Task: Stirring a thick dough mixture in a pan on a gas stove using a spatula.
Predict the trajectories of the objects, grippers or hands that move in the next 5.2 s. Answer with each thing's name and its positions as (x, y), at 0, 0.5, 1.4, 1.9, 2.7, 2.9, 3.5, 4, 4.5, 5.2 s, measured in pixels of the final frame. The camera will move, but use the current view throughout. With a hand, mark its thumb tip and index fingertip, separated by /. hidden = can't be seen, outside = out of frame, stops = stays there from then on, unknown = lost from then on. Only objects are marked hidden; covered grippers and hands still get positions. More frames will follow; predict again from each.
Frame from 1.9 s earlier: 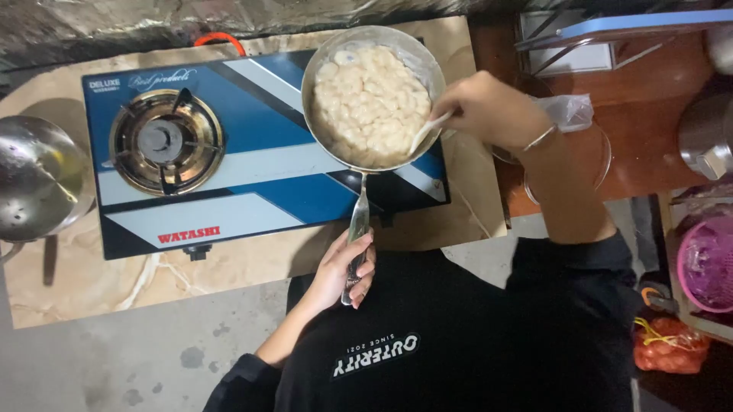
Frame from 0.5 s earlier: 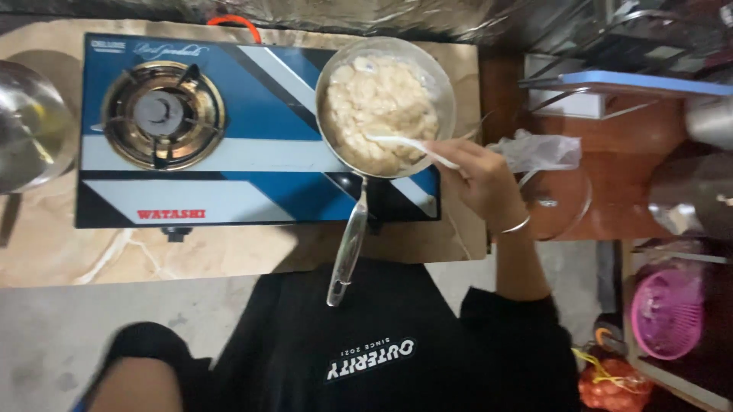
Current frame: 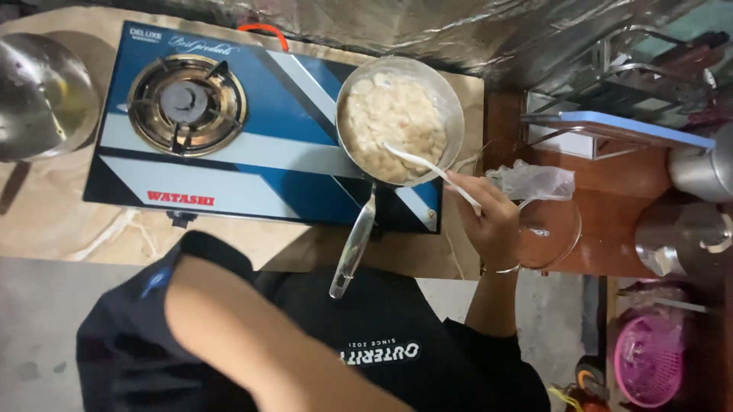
white plastic spatula: (428, 166) (430, 158) (405, 125) (419, 138) (416, 113) (436, 112) (416, 155) (418, 104) (451, 110) (454, 100)
right hand: (451, 187)/(446, 175) (455, 168)/(451, 161) (414, 137)/(402, 123) (425, 143)/(417, 134) (424, 117)/(419, 105) (446, 123)/(436, 112) (432, 150)/(427, 143) (422, 109)/(411, 102) (461, 104)/(460, 108) (462, 98)/(457, 95)

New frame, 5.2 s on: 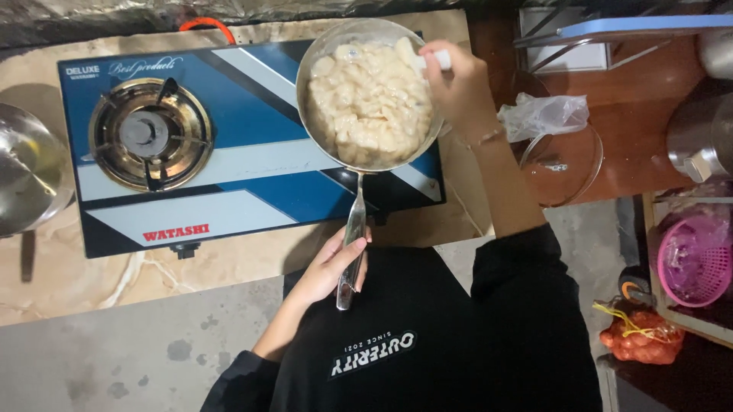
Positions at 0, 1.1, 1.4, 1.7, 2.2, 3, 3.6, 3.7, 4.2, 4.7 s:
white plastic spatula: (420, 59) (375, 81) (384, 48) (340, 52) (341, 111) (404, 62) (381, 81) (367, 90) (418, 90) (435, 93)
left hand: (363, 243)/(369, 245) (363, 244)/(372, 242) (362, 244)/(372, 242) (363, 245)/(373, 242) (362, 245)/(371, 243) (364, 246)/(372, 244) (366, 247)/(374, 243) (365, 246)/(372, 245) (323, 273)/(337, 277) (319, 269)/(303, 265)
right hand: (429, 56)/(422, 52) (374, 88)/(375, 84) (382, 24)/(387, 30) (347, 1)/(349, 11) (345, 107)/(343, 120) (402, 54)/(404, 56) (395, 56)/(385, 65) (374, 70)/(371, 79) (427, 85)/(441, 93) (442, 74)/(436, 89)

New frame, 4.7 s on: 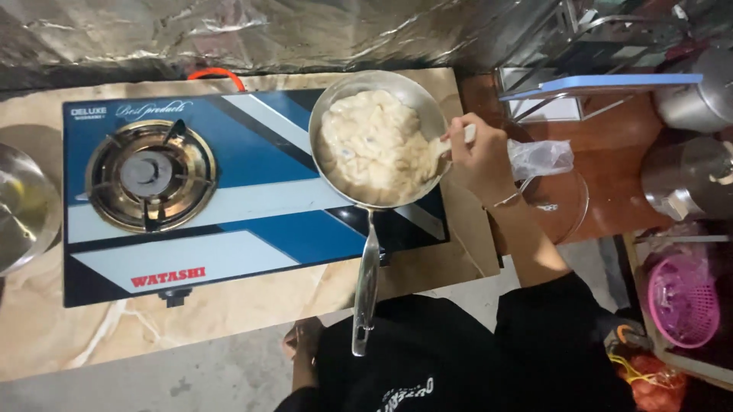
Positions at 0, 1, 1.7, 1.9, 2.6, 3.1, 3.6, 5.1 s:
white plastic spatula: (447, 144) (423, 168) (439, 195) (432, 205) (385, 147) (378, 146) (429, 183) (385, 153)
left hand: (321, 325)/(304, 321) (383, 301)/(398, 296) (383, 282)/(394, 282) (383, 281)/(394, 281) (383, 282)/(390, 289) stops
right hand: (453, 127)/(447, 141) (411, 150)/(416, 159) (420, 195)/(427, 188) (433, 202)/(433, 201) (387, 152)/(398, 147) (375, 143)/(367, 143) (426, 186)/(420, 179) (395, 157)/(390, 142)

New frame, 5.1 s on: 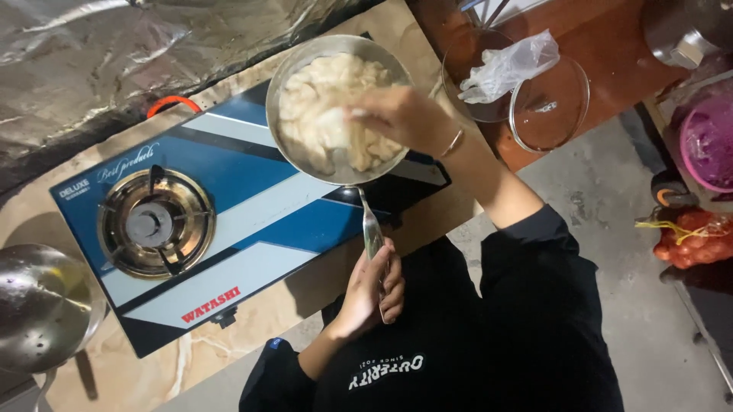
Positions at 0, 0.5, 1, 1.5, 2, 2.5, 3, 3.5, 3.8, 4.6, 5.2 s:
white plastic spatula: (341, 121) (347, 111) (348, 88) (384, 113) (395, 82) (359, 142) (366, 101) (412, 120) (374, 115) (396, 92) (387, 91)
left hand: (385, 249)/(394, 252) (383, 249)/(395, 252) (394, 252)/(395, 250) (396, 250)/(398, 237) stops
right hand: (352, 122)/(342, 107) (352, 112)/(344, 105) (343, 91)/(335, 87) (403, 121)/(401, 107) (397, 88)/(393, 81) (364, 150)/(357, 145) (381, 118)/(372, 108) (422, 97)/(410, 116) (380, 95)/(372, 106) (387, 97)/(394, 91) (383, 73)/(378, 86)

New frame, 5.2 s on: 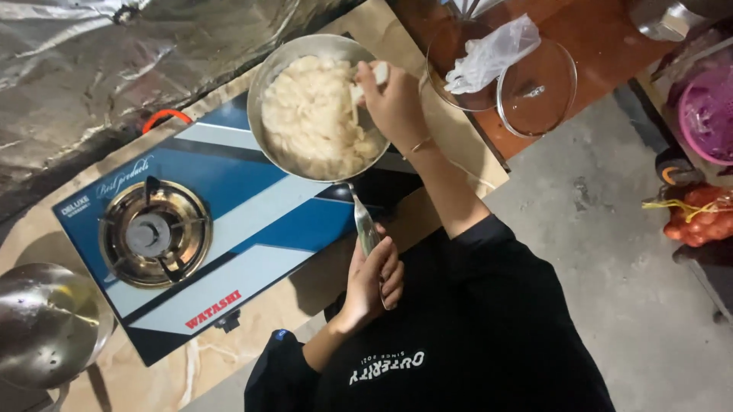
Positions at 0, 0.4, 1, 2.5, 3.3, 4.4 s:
white plastic spatula: (364, 87) (333, 101) (349, 64) (313, 141) (314, 91) (289, 104)
right hand: (358, 70)/(355, 84) (316, 96)/(333, 113) (337, 53)/(340, 62) (302, 133)/(317, 140) (311, 87)/(318, 95) (280, 101)/(288, 95)

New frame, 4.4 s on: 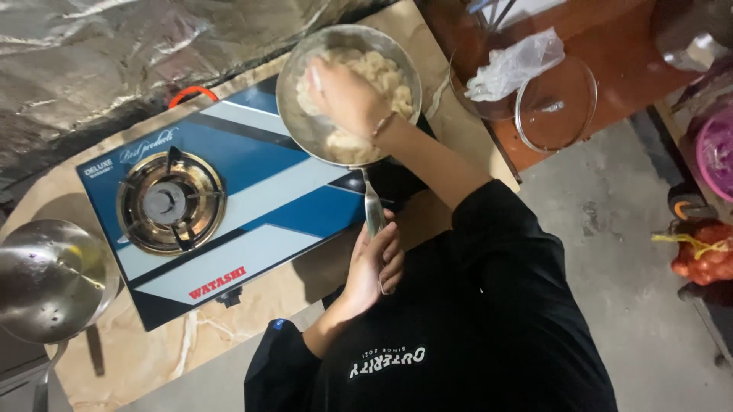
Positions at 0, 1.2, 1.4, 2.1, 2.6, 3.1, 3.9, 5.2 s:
white plastic spatula: (317, 82) (338, 77) (366, 55) (353, 91) (357, 71) (389, 94) (339, 74) (332, 70)
right hand: (310, 78)/(317, 73) (327, 49)/(332, 66) (368, 56)/(361, 58) (358, 63)/(361, 91) (341, 52)/(346, 69) (371, 83)/(378, 109) (328, 56)/(339, 82) (314, 43)/(329, 77)

